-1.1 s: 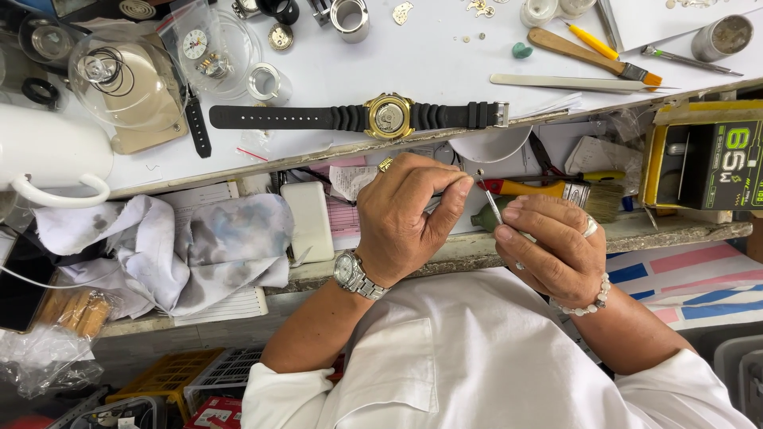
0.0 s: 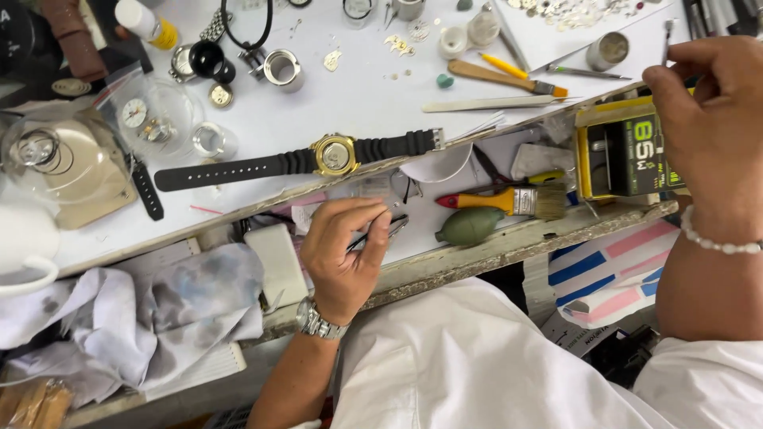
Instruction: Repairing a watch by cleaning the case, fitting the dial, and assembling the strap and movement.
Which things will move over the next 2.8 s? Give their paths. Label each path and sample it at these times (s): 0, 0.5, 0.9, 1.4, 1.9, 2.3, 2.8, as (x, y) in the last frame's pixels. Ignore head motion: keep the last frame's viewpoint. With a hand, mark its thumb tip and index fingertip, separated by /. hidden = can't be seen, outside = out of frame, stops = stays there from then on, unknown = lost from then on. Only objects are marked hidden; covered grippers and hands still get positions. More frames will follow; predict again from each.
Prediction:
gold watch with black rubber strap: (335, 155) (335, 155) (335, 155) (331, 156) (333, 180) (346, 216) (358, 234)
small watch winding stem with crown: hidden hidden (384, 214) (357, 149) (372, 198) (385, 235) (391, 245)
left hand: (384, 216)/(382, 208) (371, 216)/(372, 208) (376, 224)/(374, 217) (345, 220)/(311, 202) (360, 216)/(293, 189) (363, 242)/(303, 193) (370, 263)/(324, 200)
right hand: (654, 67)/(672, 52) (566, 103)/(561, 105) (397, 218)/(392, 208) (368, 150)/(368, 147) (364, 215)/(372, 210) (399, 237)/(403, 226) (406, 249)/(406, 243)

